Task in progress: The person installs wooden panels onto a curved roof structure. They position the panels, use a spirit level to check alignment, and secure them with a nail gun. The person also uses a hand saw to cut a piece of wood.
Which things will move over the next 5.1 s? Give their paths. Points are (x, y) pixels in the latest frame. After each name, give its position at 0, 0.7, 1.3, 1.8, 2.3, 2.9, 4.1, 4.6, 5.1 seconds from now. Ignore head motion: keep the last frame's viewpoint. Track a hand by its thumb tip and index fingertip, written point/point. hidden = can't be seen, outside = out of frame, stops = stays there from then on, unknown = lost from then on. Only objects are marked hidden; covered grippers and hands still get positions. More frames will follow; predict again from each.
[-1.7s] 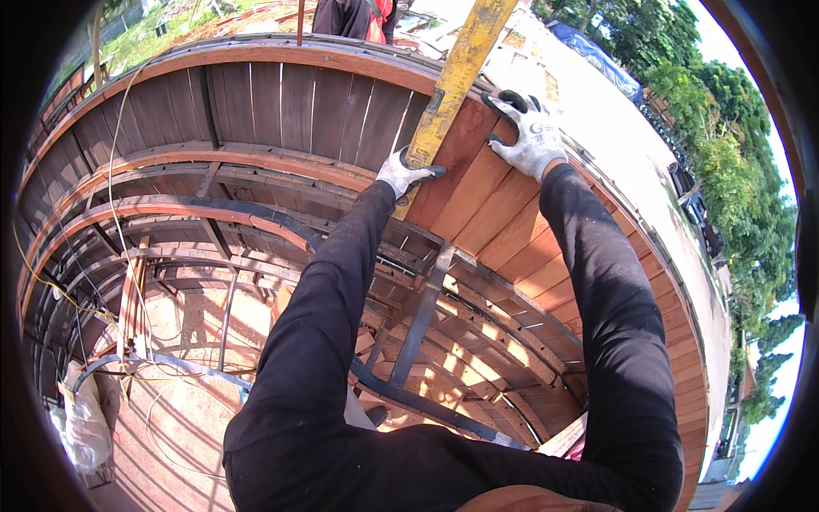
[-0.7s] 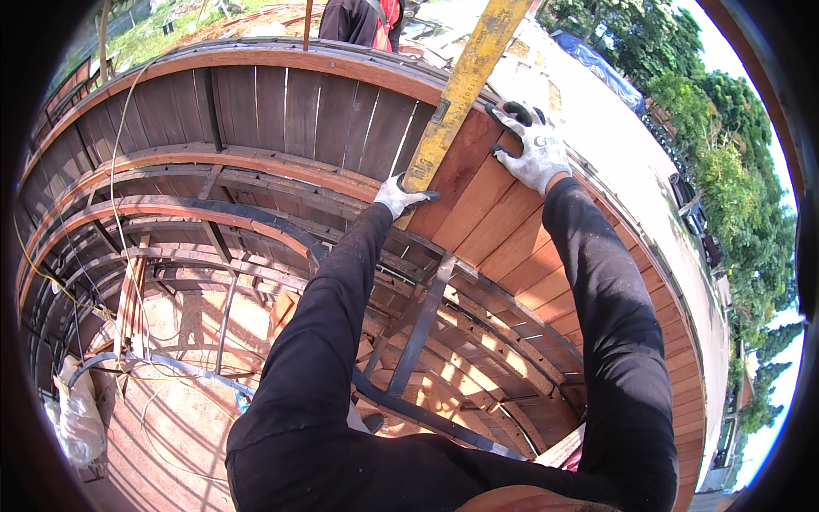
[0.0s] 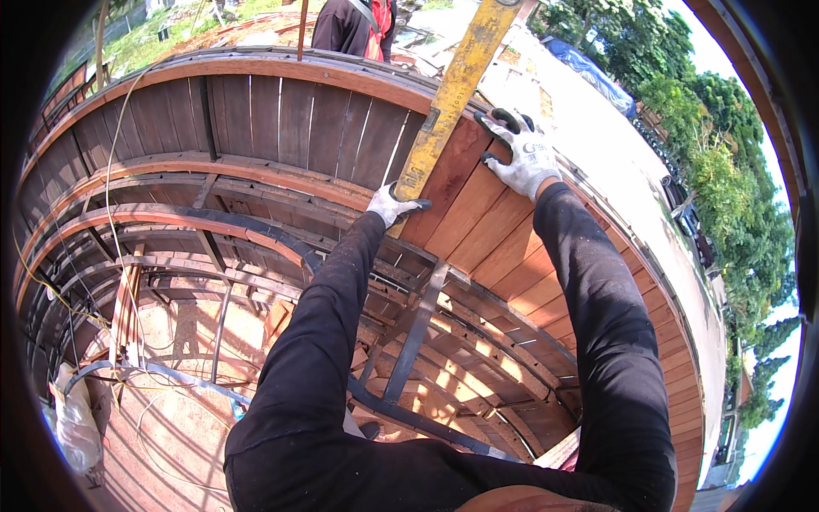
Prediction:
yellow spirit level: (450, 100) (444, 117) (438, 123) (436, 123) (431, 125) (431, 126) (435, 126) (438, 122) (447, 103)

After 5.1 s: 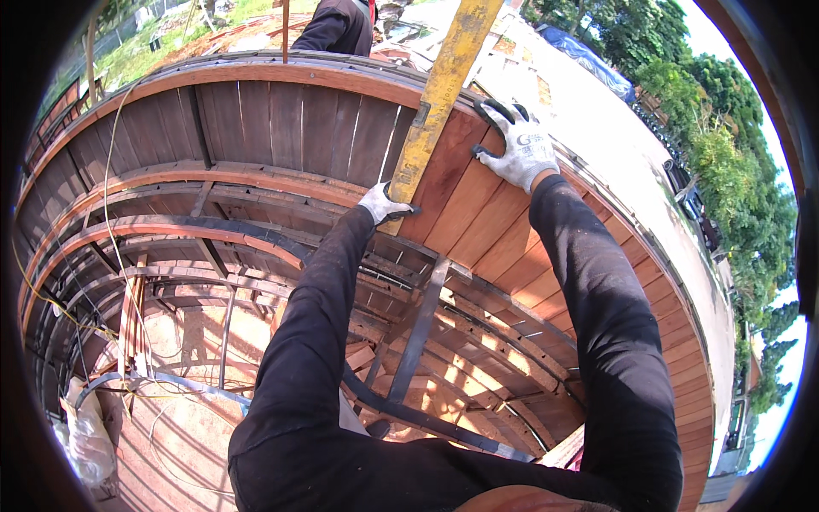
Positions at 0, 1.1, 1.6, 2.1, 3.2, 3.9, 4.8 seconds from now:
yellow spirit level: (439, 96) (438, 97) (440, 91) (441, 88) (412, 102) (381, 62) (374, 63)
dark reddish wooden plank: (443, 173) (441, 174) (440, 175) (440, 173) (433, 176) (392, 154) (384, 150)
left hand: (415, 209)/(408, 191) (439, 149)/(428, 133) (438, 150)/(429, 134) (441, 150)/(429, 134) (425, 155)/(404, 133) (386, 119)/(370, 98) (391, 121)/(374, 107)
right hand: (482, 148)/(483, 104) (481, 148)/(479, 106) (479, 150)/(479, 107) (479, 151)/(479, 106) (474, 142)/(481, 98) (501, 437)/(527, 414) (589, 493)/(604, 494)

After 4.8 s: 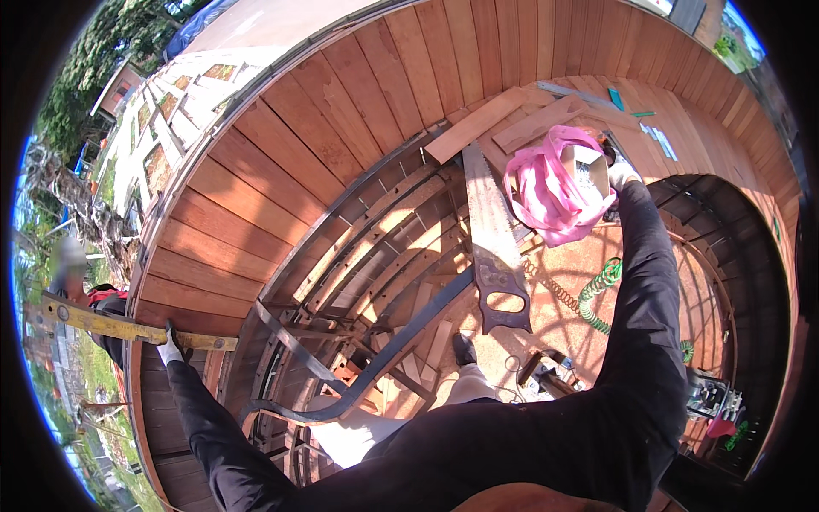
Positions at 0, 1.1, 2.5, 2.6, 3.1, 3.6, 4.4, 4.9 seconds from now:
yellow spirit level: (131, 330) (159, 305) (143, 282) (142, 281) (141, 282) (142, 282) (152, 303) (155, 303)
orange nail gun: hidden (653, 271) (179, 294) (178, 292) (177, 296) (177, 299) (270, 329) (271, 328)
dark reddish wooden plank: (189, 321) (194, 301) (194, 307) stops
left hand: (167, 320)/(162, 325) (178, 305)/(168, 307) stops
right hand: (596, 168)/(610, 147) (648, 270)/(659, 258) (197, 314)/(191, 300) (197, 312)/(191, 298) (196, 314)/(188, 300) (195, 317)/(185, 301) (278, 329)/(266, 313) (279, 328)/(266, 313)

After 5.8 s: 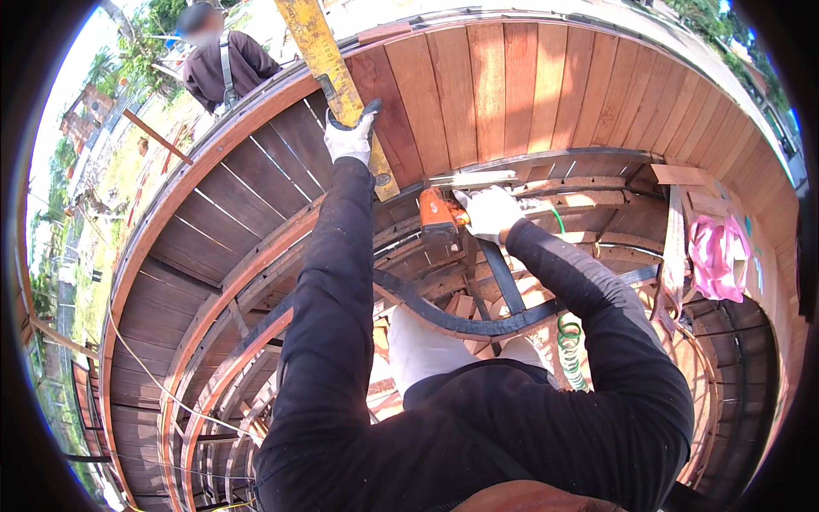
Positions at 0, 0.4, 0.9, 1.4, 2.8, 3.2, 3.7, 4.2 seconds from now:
yellow spirit level: (335, 82) (319, 66) (308, 70) (252, 231) (372, 477) (366, 485) (373, 481) (388, 485)
orange nail gun: (452, 211) (476, 226) (473, 226) (476, 229) (468, 222) (467, 227) (472, 229) (486, 230)
left hand: (373, 107)/(346, 101) (363, 106)/(337, 101) (356, 110)/(343, 104) (300, 239)/(283, 224) (366, 475)/(374, 467) (365, 480)/(373, 471) (368, 475)/(376, 470) (370, 479)/(380, 471)
right hand: (470, 216)/(460, 194) (477, 250)/(480, 213) (473, 243)/(478, 208) (471, 245)/(478, 205) (466, 245)/(466, 206) (468, 243)/(467, 208) (476, 267)/(471, 227) (528, 318)/(525, 283)

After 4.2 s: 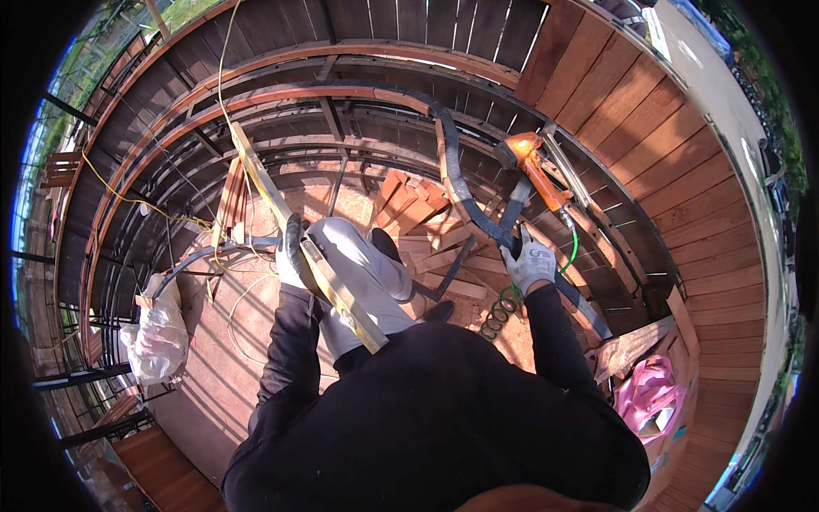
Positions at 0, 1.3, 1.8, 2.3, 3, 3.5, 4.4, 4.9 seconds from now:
yellow spirit level: (298, 237) (308, 241) (371, 127) (636, 293) (640, 320) (642, 330) stops
left hand: (294, 218)/(306, 223) (297, 222)/(311, 218) (412, 216)/(396, 188) (507, 285)/(524, 261) (413, 239)/(417, 228) (434, 256)/(432, 239) (461, 233)/(474, 205) (467, 233)/(481, 208)
right hand: (503, 250)/(525, 231) (498, 252)/(521, 233) (479, 269)/(509, 227) (570, 310)/(585, 305) (635, 312)/(637, 322) (633, 324)/(628, 319) (576, 302)/(586, 292) (605, 326)/(614, 319)

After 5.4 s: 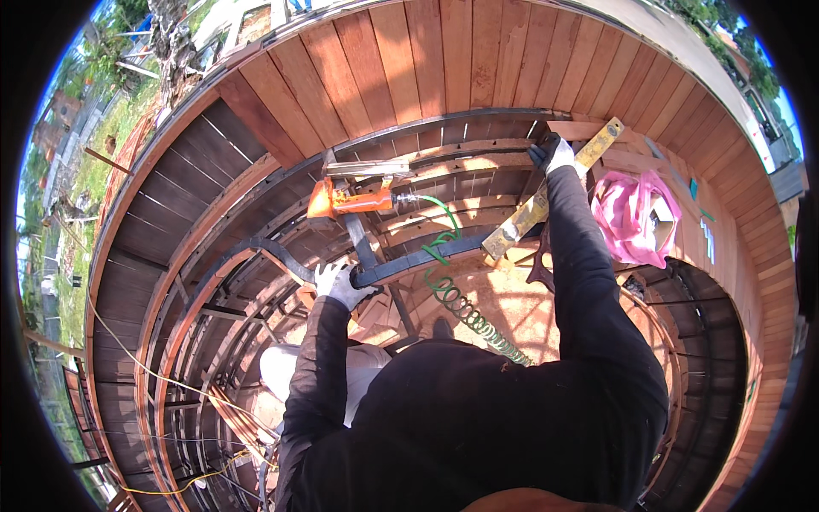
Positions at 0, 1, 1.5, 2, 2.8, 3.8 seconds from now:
light brown wooden plank: (578, 131) (613, 102) (429, 107) (225, 286) (229, 135) (230, 138)
left hand: (376, 293)/(356, 273) (377, 296)/(358, 280) (363, 262)/(355, 245) (267, 276)/(262, 264) (254, 140)/(251, 132) (247, 151)/(245, 147)
right hand: (554, 133)/(549, 135) (585, 117)/(583, 115) (450, 215)/(444, 209) (387, 280)/(377, 263) (376, 245)/(391, 242) (377, 245)/(392, 237)

